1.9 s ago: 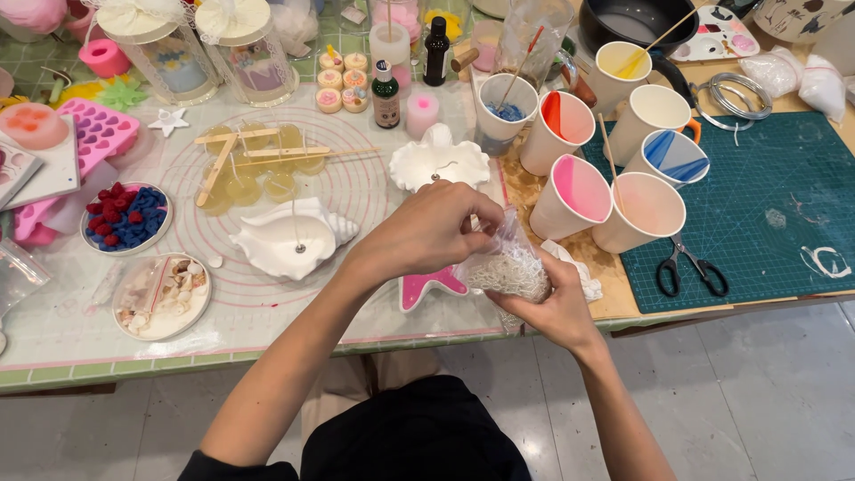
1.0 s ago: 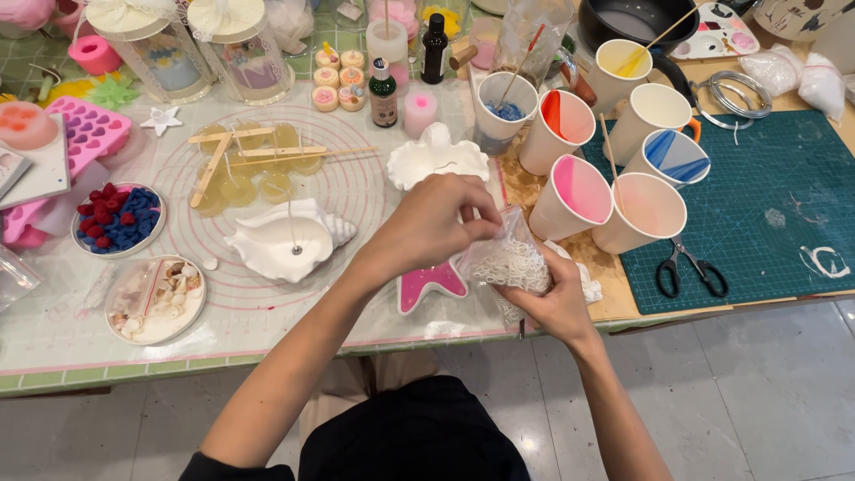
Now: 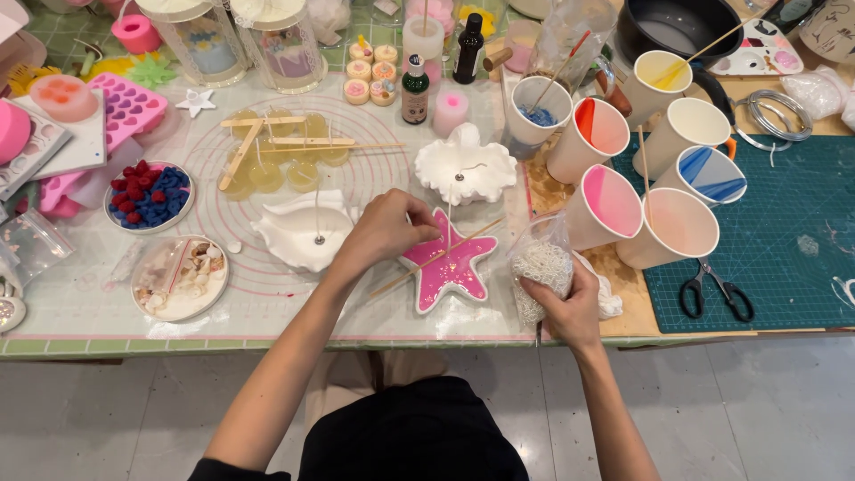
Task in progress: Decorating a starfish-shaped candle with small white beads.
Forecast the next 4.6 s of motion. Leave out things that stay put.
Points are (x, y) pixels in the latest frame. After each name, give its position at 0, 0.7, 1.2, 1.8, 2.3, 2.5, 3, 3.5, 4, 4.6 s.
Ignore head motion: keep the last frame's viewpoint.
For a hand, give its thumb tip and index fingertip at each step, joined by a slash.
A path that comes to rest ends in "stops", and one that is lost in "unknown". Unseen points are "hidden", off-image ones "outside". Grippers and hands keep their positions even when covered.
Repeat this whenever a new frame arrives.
clear plastic bag of white beads: (541, 265) (540, 265) (541, 265) (534, 276) (536, 279) (536, 279) (538, 273) (540, 275) (538, 279) (541, 288)
left hand: (433, 236)/(430, 232) (442, 237)/(444, 228) (434, 205)/(434, 200) (511, 256)/(533, 253) (550, 270)/(552, 251) (544, 266)/(543, 249) (518, 271)/(519, 258) (522, 256)/(521, 247) (527, 269)/(534, 262) (541, 272)/(542, 257)
right hand: (525, 283)/(530, 258) (524, 285)/(528, 260) (525, 285)/(531, 256) (519, 293)/(526, 265) (521, 291)/(524, 265) (520, 289)/(523, 266) (526, 283)/(526, 269) (529, 283)/(527, 271) (528, 288)/(526, 274) (551, 284)/(541, 248)

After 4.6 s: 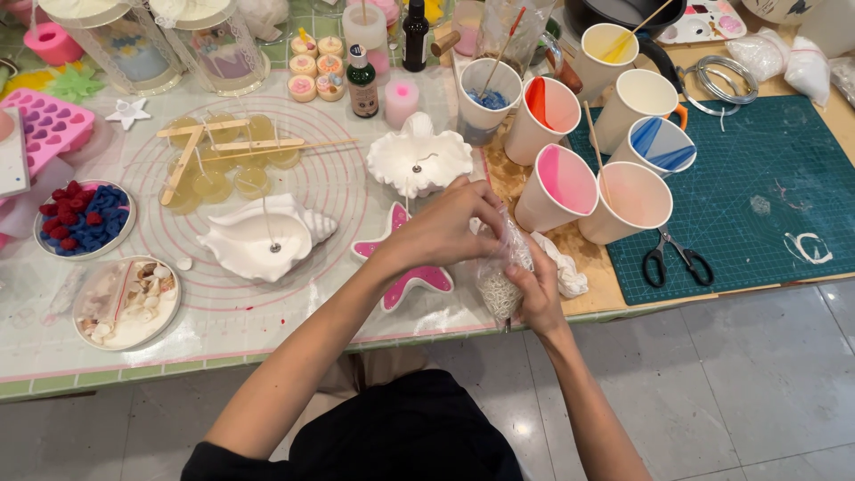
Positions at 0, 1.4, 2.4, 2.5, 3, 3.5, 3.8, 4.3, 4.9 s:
left hand: (498, 258)/(498, 243) (389, 273)/(387, 264) (471, 260)/(471, 249) (471, 268)/(465, 251) (487, 267)/(483, 248) (491, 236)/(491, 232) (489, 236)/(488, 234) (426, 230)/(428, 223) (428, 238)/(420, 243)
right hand: (511, 269)/(499, 233) (507, 266)/(495, 238) (481, 283)/(488, 246) (482, 284)/(488, 251) (490, 272)/(487, 247) (492, 274)/(489, 251) (492, 274)/(487, 257) (505, 267)/(501, 252) (502, 268)/(499, 254)

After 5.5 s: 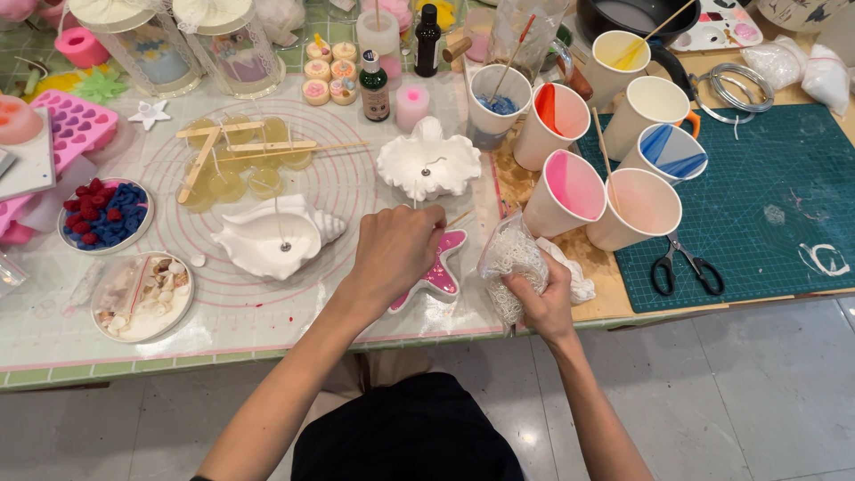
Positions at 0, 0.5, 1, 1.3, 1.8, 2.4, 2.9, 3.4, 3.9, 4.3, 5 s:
clear plastic bag of white beads: (512, 265) (511, 272) (497, 263) (496, 267) (494, 266) (504, 270) (517, 269) stops
left hand: (437, 231)/(434, 230) (489, 262)/(496, 249) (456, 220)/(485, 221) (475, 238)/(493, 234) (477, 241)/(491, 234) (494, 234)/(510, 232) (488, 258)/(491, 253) (499, 267)/(498, 260) (497, 270)/(510, 266) (500, 277)/(503, 267) (380, 246)/(382, 242)
right hand: (509, 276)/(505, 260) (490, 291)/(494, 256) (515, 292)/(514, 236) (517, 280)/(516, 239) (524, 267)/(511, 243) (501, 298)/(501, 257) (508, 285)/(510, 256) (501, 286)/(507, 266) stops

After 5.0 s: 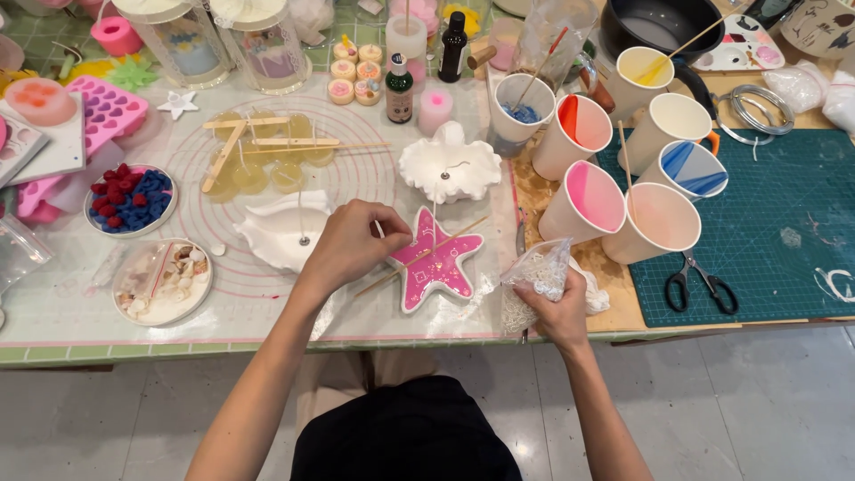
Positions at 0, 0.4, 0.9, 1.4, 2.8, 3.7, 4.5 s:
left hand: (403, 242)/(404, 238) (436, 266)/(433, 258) (442, 262)/(445, 257) (394, 244)/(394, 238) (403, 249)/(402, 243) (509, 256)/(519, 250) (522, 235)/(551, 223)
right hand: (519, 287)/(523, 273) (518, 286)/(520, 274) (517, 288)/(520, 274) (515, 287)/(518, 272) (516, 286)/(520, 272) (507, 290)/(520, 262) (527, 285)/(544, 242)

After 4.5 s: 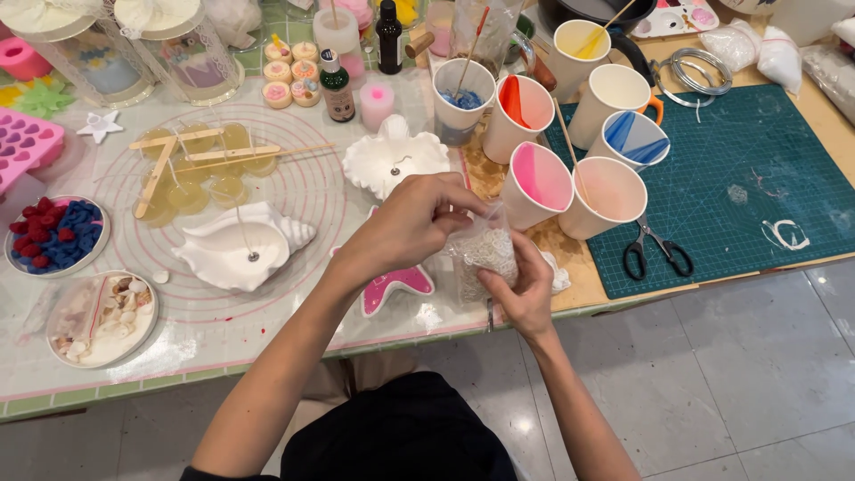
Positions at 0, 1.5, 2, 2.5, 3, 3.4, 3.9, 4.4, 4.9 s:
clear plastic bag of white beads: (484, 251) (482, 257) (478, 256) (484, 257) (486, 260) (479, 262) (518, 264) (500, 270) (494, 269)
left hand: (463, 227)/(490, 212) (470, 236)/(468, 223) (457, 244)/(455, 231) (466, 254)/(480, 236) (467, 262)/(483, 247) (459, 258)/(489, 256) (472, 282)/(506, 272) (438, 286)/(450, 272) (414, 281)/(460, 260)
right hand: (480, 275)/(492, 230) (482, 268)/(489, 242) (477, 271)/(483, 245) (479, 272)/(479, 248) (478, 275)/(480, 250) (471, 283)/(481, 239) (568, 252)/(489, 223) (511, 301)/(525, 209) (504, 308)/(533, 207)

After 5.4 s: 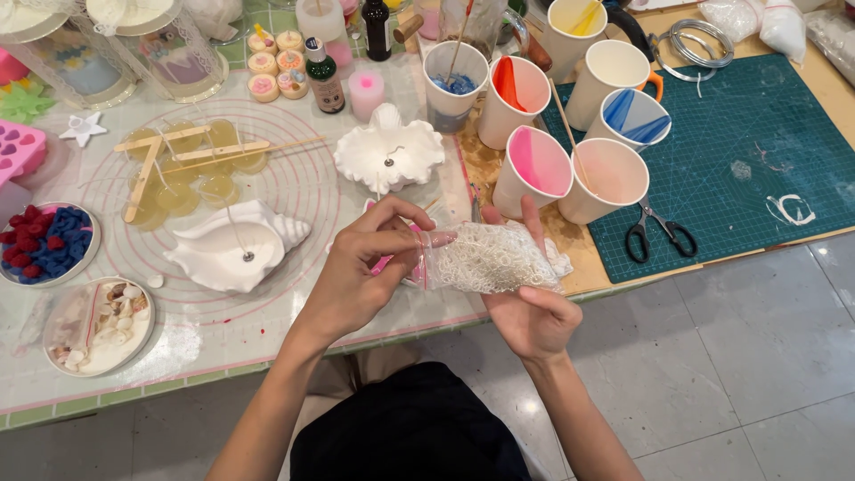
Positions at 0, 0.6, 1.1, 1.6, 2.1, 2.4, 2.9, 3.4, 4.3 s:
left hand: (410, 264)/(445, 240) (407, 266)/(447, 241) (403, 270)/(458, 249) (408, 268)/(456, 254) (445, 273)/(458, 259) (457, 265)/(460, 252) (461, 259)/(465, 245) (469, 254)/(466, 245) (484, 236)/(481, 225)
right hand: (528, 293)/(523, 196) (525, 271)/(522, 202) (515, 267)/(523, 204) (483, 290)/(529, 204) (477, 282)/(532, 208) (476, 278)/(539, 207) (483, 274)/(547, 205) (488, 274)/(546, 207) (508, 251)/(495, 220)

